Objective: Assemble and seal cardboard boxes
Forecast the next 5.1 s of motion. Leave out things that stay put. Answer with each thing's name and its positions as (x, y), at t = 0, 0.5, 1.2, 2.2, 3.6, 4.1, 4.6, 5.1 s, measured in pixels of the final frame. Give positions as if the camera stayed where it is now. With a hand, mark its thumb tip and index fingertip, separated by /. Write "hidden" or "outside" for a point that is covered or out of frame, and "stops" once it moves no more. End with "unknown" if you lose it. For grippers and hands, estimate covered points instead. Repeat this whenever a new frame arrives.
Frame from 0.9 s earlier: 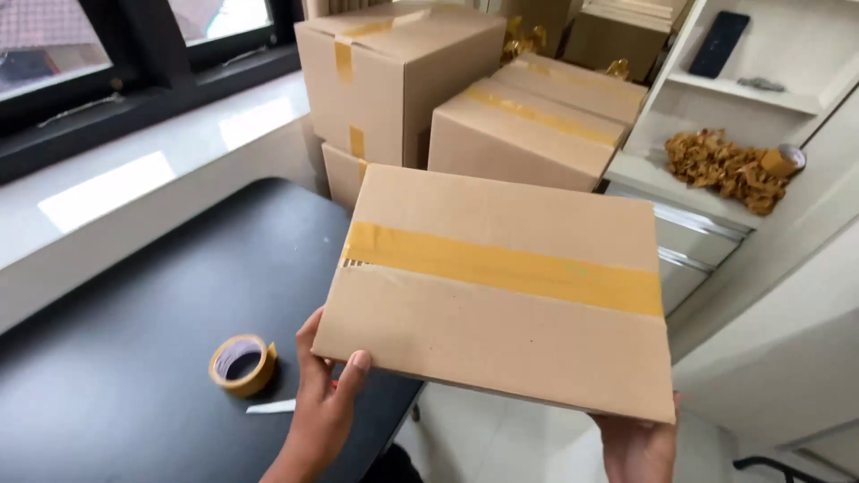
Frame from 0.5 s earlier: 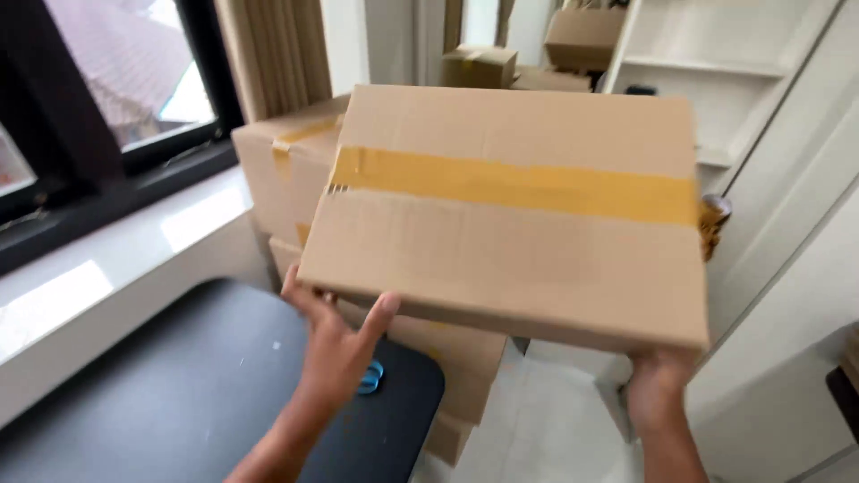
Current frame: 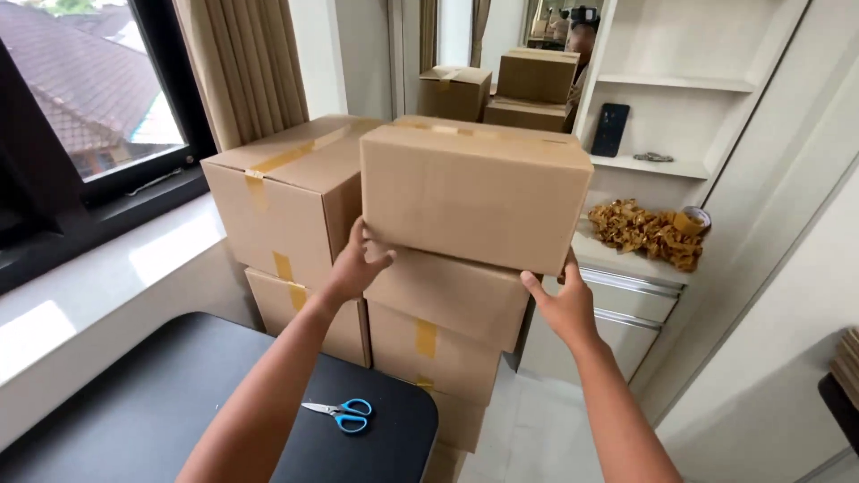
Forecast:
taped cardboard box: (472, 192) (461, 189) (472, 184) (396, 216) hidden hidden hidden hidden
left hand: (395, 257)/(363, 219) (368, 256)/(360, 216) (421, 297)/(438, 247) outside unknown
right hand: (524, 275)/(565, 256) (522, 264)/(541, 272) (436, 262)/(437, 240) outside outside unknown

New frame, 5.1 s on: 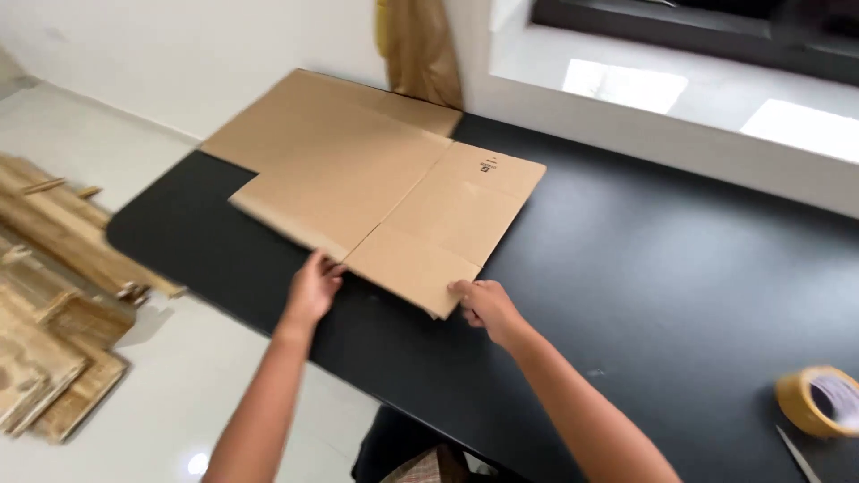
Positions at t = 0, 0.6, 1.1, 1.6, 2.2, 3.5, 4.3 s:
unsealed cardboard box with small black stamp: (392, 204) (513, 291) (520, 288) (524, 292) (524, 287) (626, 259) (641, 249)
left hand: (328, 248)/(330, 252) (358, 331)/(352, 314) (379, 316)/(365, 304) (394, 327)/(394, 314) (394, 321)/(400, 298) (384, 114)/(414, 124) (465, 105)/(504, 63)
right hand: (453, 287)/(456, 296) (686, 431)/(705, 401) (629, 453)/(714, 416) (638, 454)/(715, 410) (673, 429)/(734, 390) outside (803, 258)/(777, 207)

